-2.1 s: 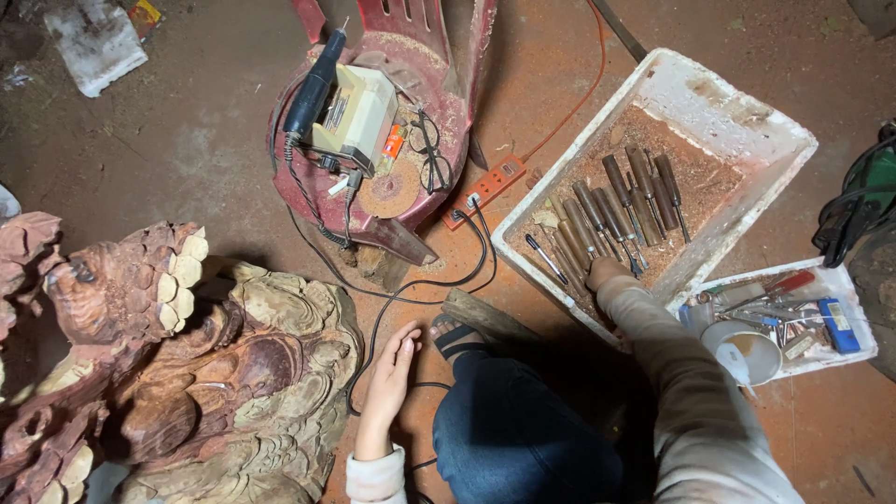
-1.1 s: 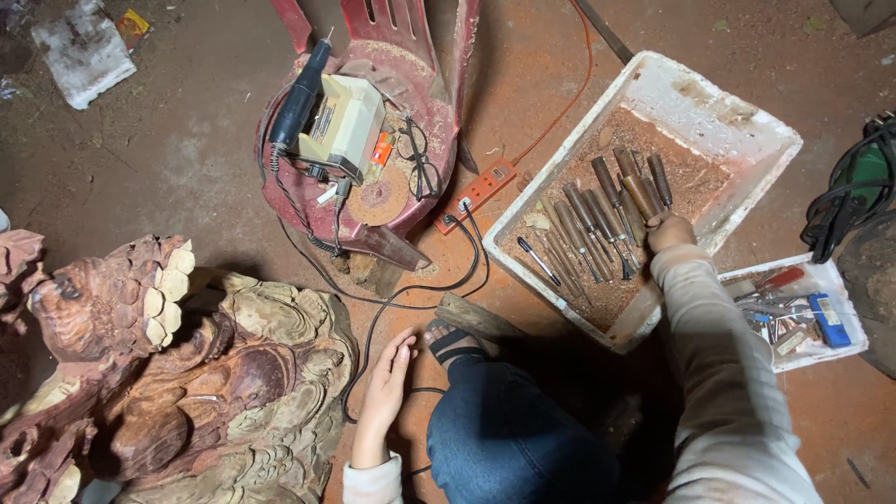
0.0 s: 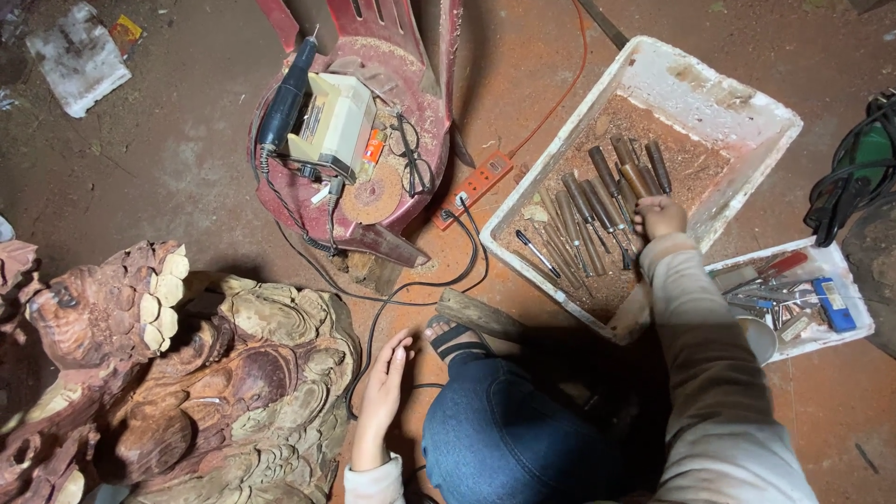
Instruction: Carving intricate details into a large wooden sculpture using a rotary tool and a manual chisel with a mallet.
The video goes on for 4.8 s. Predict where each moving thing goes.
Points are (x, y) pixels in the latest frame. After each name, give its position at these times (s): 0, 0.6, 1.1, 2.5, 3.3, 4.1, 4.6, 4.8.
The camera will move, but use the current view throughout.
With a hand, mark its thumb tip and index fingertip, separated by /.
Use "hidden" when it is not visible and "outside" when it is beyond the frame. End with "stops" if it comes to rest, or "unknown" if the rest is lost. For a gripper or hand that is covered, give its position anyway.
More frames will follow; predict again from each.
right hand: (642, 207)/(636, 202) (675, 181)/(670, 172) (717, 164)/(712, 155) (665, 197)/(658, 199) (606, 231)/(599, 233) (590, 281)/(587, 276) (566, 258)/(583, 231) (552, 272)/(578, 241)

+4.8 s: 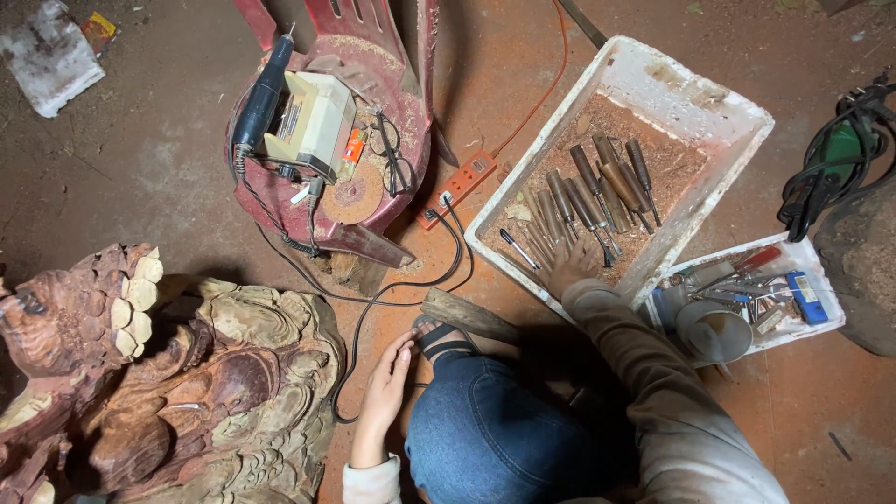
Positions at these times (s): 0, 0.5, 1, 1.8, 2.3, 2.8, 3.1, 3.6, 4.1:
wooden club mallet: (476, 318) (476, 318) (476, 318) hidden hidden (438, 276) (421, 281) (405, 286) (388, 292)
dark-handled carving chisel: (587, 218) (579, 214) (656, 241) (292, 501) (248, 498) (283, 384) (269, 377) (269, 360) (245, 367)
left hand: (406, 352)/(412, 335) (399, 351)/(404, 334) (421, 357)/(423, 330) (328, 450)/(320, 466) (305, 457)/(294, 458) (316, 348)/(325, 350) (316, 337)/(298, 335) (301, 326)/(292, 324) (281, 321)/(269, 329)
right hand: (538, 269)/(564, 238) (585, 246)/(596, 238) (634, 283)/(627, 277) unknown

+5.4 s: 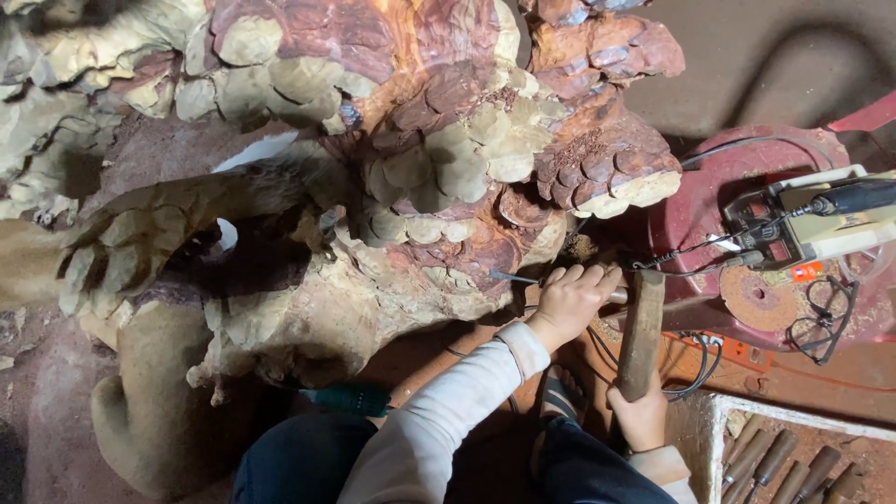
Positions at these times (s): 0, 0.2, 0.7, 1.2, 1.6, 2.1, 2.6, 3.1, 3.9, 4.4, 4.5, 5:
wooden club mallet: (641, 340) (662, 341) (661, 352) (648, 356) (642, 348) (652, 365) (641, 403) (665, 414) (667, 397) (641, 437) (646, 447) (660, 421)
dark-handled carving chisel: (563, 287) (563, 286) (571, 304) (564, 301) (557, 295) (550, 335) (523, 334) (520, 342) (508, 325) (527, 342) (526, 343) (519, 340)
left hand: (613, 288)/(613, 265) (610, 285)/(614, 260) (624, 298)/(632, 286) (614, 313)/(595, 305) (609, 302)/(592, 299) (579, 358)/(572, 352) (538, 356)/(542, 350) (557, 377)/(533, 365) (546, 366)/(522, 353) (565, 384)/(541, 369) (564, 383)/(539, 370) (557, 373)/(533, 367)
right hand: (619, 391)/(640, 368) (621, 389)/(646, 371) (629, 403)/(656, 381) (605, 393)/(638, 375) (618, 397)/(646, 371) (604, 403)/(639, 385) (652, 431)/(672, 393) (661, 406)/(650, 387) (656, 395)/(643, 375) (643, 425)/(638, 405) (649, 416)/(646, 407) (657, 412)/(649, 395)

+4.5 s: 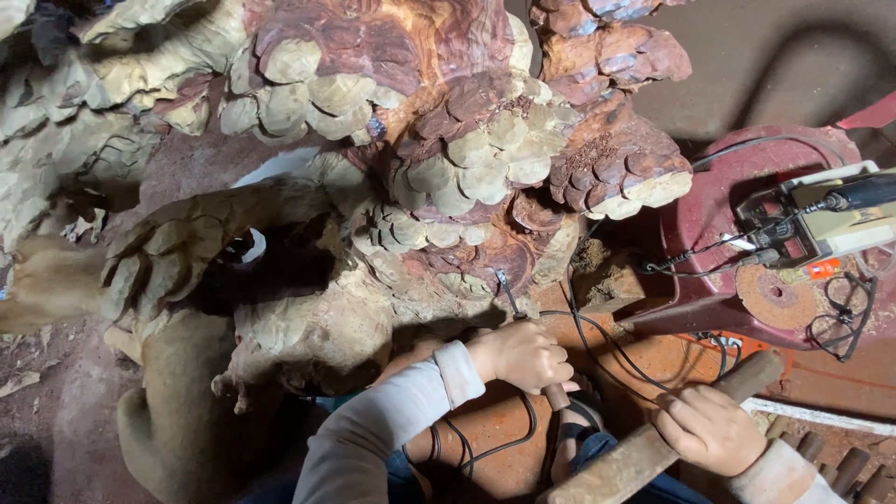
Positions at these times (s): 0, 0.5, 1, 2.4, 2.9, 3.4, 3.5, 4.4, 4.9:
wooden club mallet: (658, 442) (671, 417) (672, 399) (651, 425) (675, 431) (658, 400) (649, 429) (656, 416) (649, 433)
left hand: (573, 382)/(547, 371) (565, 372)/(541, 367) (551, 367)/(539, 365) (562, 384)/(552, 386) (536, 389)/(533, 383) (537, 375)/(529, 372) (539, 376)/(530, 372) (524, 386)/(528, 379) (535, 388)/(527, 376)
right hand: (659, 411)/(655, 402) (667, 408)/(658, 391) (664, 397)/(654, 376) (656, 426)/(656, 396) (650, 435)/(645, 420) (658, 407)/(648, 378) (652, 417)/(646, 398) (658, 407)/(650, 390) (651, 418)/(643, 404)

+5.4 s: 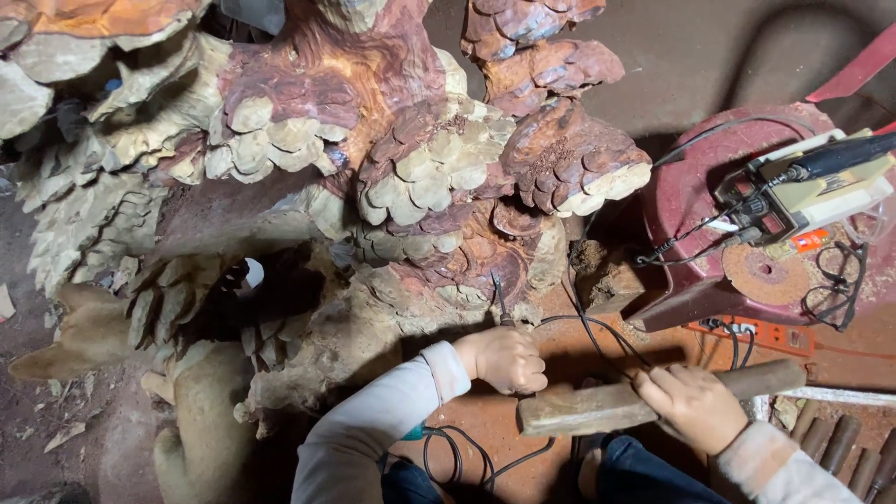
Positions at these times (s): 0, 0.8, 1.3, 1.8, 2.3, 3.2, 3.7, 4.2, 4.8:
wooden club mallet: (655, 398) (646, 431) (654, 394) (648, 410) (640, 435) (650, 392) (642, 432) (642, 393) (643, 413)
dark-handled carving chisel: (511, 340) (518, 346) (515, 343) (511, 328) (517, 343) (516, 331) (514, 338) (510, 331) (525, 373)
left hand: (533, 381)/(526, 378) (544, 390)/(534, 387) (537, 383)/(531, 381) (544, 367)/(531, 371) (552, 384)/(536, 385) (550, 367)/(538, 368) (554, 376)/(533, 379) (548, 361)/(537, 368) (543, 420)/(554, 405)
right hand: (652, 397)/(637, 374) (650, 426)/(645, 399) (661, 387)/(651, 371) (652, 405)/(650, 381) (648, 427)/(646, 397) (658, 399)/(654, 376) (643, 420)/(646, 395) (645, 397)/(646, 373) (649, 412)/(649, 383)

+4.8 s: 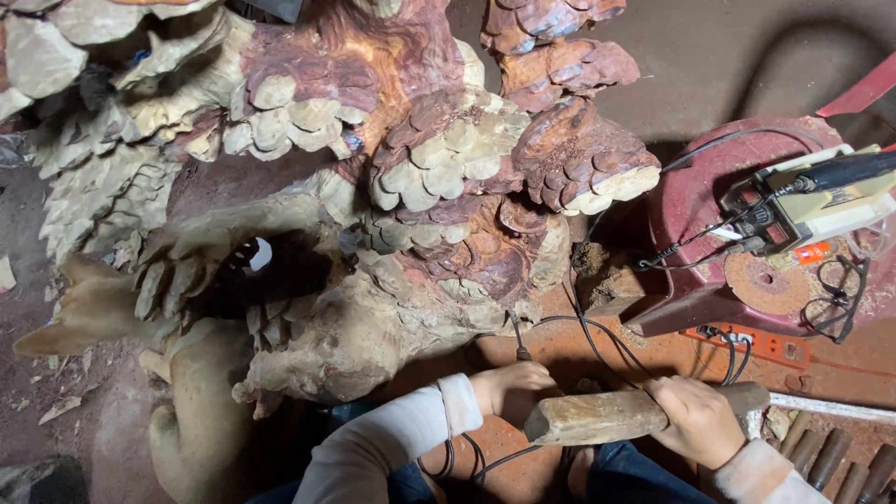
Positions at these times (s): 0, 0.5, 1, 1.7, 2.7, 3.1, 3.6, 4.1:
wooden club mallet: (641, 413) (663, 345) (596, 424) (603, 376) (581, 339) (564, 352) (599, 365) (603, 351)
dark-handled carving chisel: (526, 367) (542, 378) (493, 369) (474, 343) (496, 311) (453, 337) (490, 337) (504, 327)
left hand: (541, 415)/(553, 401) (581, 385)/(565, 384) (518, 367)/(505, 375) (501, 341)/(498, 347) (518, 302)/(509, 308) (477, 320)/(473, 326) (507, 330)/(498, 335) (524, 325)/(511, 314)
right hand: (647, 413)/(649, 384) (677, 406)/(691, 348) (633, 463)/(623, 404) (612, 416)/(621, 362) (588, 380)/(612, 346) (588, 391)/(603, 346) (599, 404)/(621, 358) (594, 391)/(611, 360)

